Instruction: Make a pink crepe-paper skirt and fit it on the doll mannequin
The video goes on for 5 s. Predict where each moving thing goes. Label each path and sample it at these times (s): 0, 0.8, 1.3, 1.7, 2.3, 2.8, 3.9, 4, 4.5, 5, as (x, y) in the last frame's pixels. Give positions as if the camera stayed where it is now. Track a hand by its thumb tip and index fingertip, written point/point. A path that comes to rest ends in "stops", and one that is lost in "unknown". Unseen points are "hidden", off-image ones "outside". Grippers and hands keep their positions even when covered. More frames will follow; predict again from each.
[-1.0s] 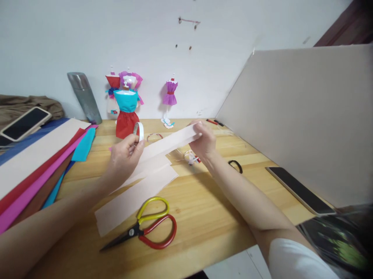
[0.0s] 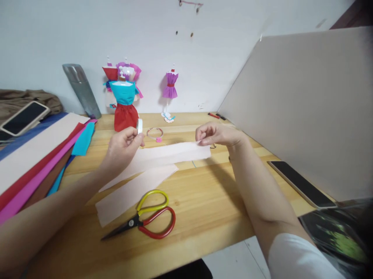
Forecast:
white tape roll: (140, 126) (152, 137) (152, 133) (157, 142) (154, 141) (153, 139) (140, 128) (140, 128) (138, 129) (138, 131)
pale pink crepe-paper strip: (166, 154) (159, 170) (158, 170) (171, 161) (167, 161) (163, 171) (152, 152) stops
left hand: (142, 136)/(141, 143) (152, 148)/(151, 156) (152, 145)/(152, 152) (150, 144)/(149, 153) (148, 142)/(146, 152) (147, 142)/(145, 150) (134, 135)/(140, 141) (134, 135)/(142, 139) (135, 136)/(146, 139) (135, 138)/(144, 143)
right hand: (201, 145)/(198, 144) (143, 167)/(148, 166) (147, 167)/(152, 166) (169, 155)/(172, 154) (165, 151)/(171, 153) (169, 165)/(174, 162) (145, 143)/(149, 149) (145, 144)/(147, 149) (142, 142)/(148, 151) (142, 141)/(144, 146)

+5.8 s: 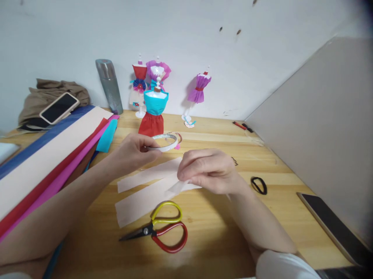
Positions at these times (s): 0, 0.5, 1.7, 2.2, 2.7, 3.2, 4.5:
white tape roll: (164, 143) (164, 145) (164, 150) (162, 149) (161, 147) (159, 145) (158, 146)
pale pink crepe-paper strip: (184, 185) (184, 179) (170, 170) stops
left hand: (161, 154)/(157, 161) (159, 153)/(153, 162) (157, 159)/(159, 169) (161, 162)/(153, 167) (158, 160)/(151, 165) stops
right hand: (184, 181)/(180, 186) (177, 173)/(179, 177) (171, 160)/(174, 166) (171, 161)/(175, 167) (169, 160)/(174, 167) (170, 162)/(176, 166) (169, 163)/(167, 168)

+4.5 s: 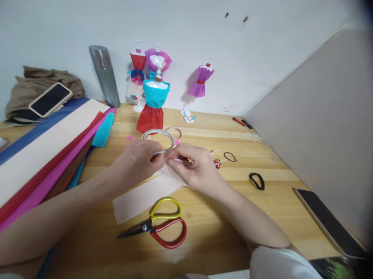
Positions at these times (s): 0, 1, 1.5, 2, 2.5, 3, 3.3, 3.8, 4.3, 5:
white tape roll: (158, 141) (160, 142) (159, 142) (158, 141) (158, 140) (158, 140) (159, 141) (160, 142) (160, 141) (180, 126)
pale pink crepe-paper strip: (169, 168) (169, 167) (170, 167) (170, 164) (173, 165) (170, 164) (170, 165) (170, 166) (170, 166) (187, 155)
left hand: (155, 156)/(149, 162) (156, 157)/(151, 163) (160, 162)/(154, 167) unknown
right hand: (169, 159)/(167, 164) (169, 156)/(175, 161) (169, 156)/(178, 159) (173, 156)/(179, 157) (171, 157)/(176, 161) (171, 156)/(172, 161) (171, 156)/(174, 160) (170, 155)/(175, 159) (170, 156)/(173, 149) (184, 142)/(186, 141)

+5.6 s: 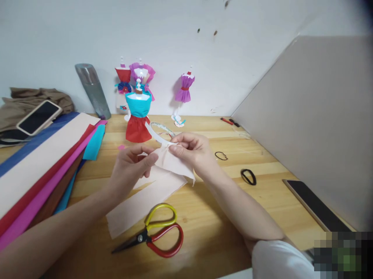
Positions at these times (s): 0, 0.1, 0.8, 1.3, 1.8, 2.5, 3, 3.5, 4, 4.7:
white tape roll: (162, 135) (162, 135) (156, 141) (155, 142) (159, 134) (158, 136) (152, 145) (150, 145) (150, 143) (142, 145)
pale pink crepe-paper strip: (174, 161) (174, 161) (170, 171) (163, 166) (168, 159) (166, 162) (163, 172) (162, 170) (167, 178) (158, 168)
left hand: (160, 156)/(156, 157) (158, 153)/(153, 163) (159, 157)/(144, 162) (144, 141)/(139, 144) (161, 153)/(153, 158) (159, 152)/(148, 136) (154, 156)/(153, 159) (150, 157)/(148, 162) (151, 160)/(147, 168) (147, 157)/(141, 167)
right hand: (167, 148)/(171, 147) (168, 148)/(171, 147) (160, 156)/(160, 158) (160, 154)/(162, 155) (165, 145)/(169, 144) (163, 147)/(165, 148) (157, 157)/(156, 159) (158, 162)/(151, 150) (163, 169)/(161, 127) (158, 169)/(162, 131)

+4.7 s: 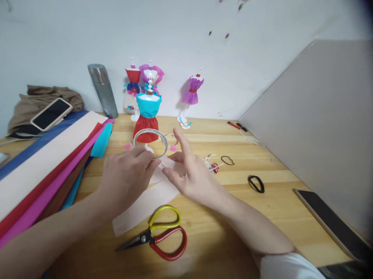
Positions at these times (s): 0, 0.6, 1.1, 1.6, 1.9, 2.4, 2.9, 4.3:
white tape roll: (150, 144) (157, 151) (155, 149) (155, 149) (155, 148) (156, 149) stops
pale pink crepe-paper strip: (166, 168) (169, 172) (168, 170) (170, 174) (170, 173) (171, 172) (173, 172) (173, 167)
right hand: (165, 170)/(171, 131) (170, 162)/(176, 166) (167, 160)/(168, 165) (163, 163)/(166, 167) (163, 162)/(168, 165) (164, 159)/(171, 163) (163, 159)/(176, 163) (169, 159)/(168, 161)

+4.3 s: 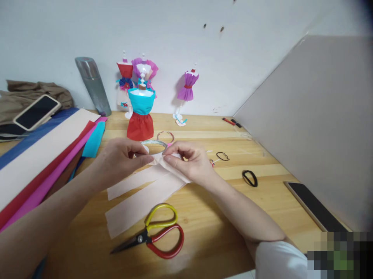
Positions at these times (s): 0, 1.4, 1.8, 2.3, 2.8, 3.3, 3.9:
white tape roll: (153, 147) (168, 134) (167, 134) (164, 139) (156, 152) (153, 150) (152, 151)
pale pink crepe-paper strip: (169, 166) (179, 156) (177, 156) (173, 160) (166, 171) (164, 170) (167, 165)
left hand: (153, 157)/(144, 166) (155, 148)/(149, 152) (167, 163)/(165, 173) (138, 139)/(140, 149) (155, 164)/(151, 174) (156, 160)/(148, 174) (153, 160)/(146, 174)
right hand: (164, 157)/(163, 160) (177, 145)/(177, 147) (177, 144)/(177, 147) (173, 149)/(173, 153) (168, 161)/(159, 157) (163, 159)/(163, 144) (169, 160)/(174, 158)

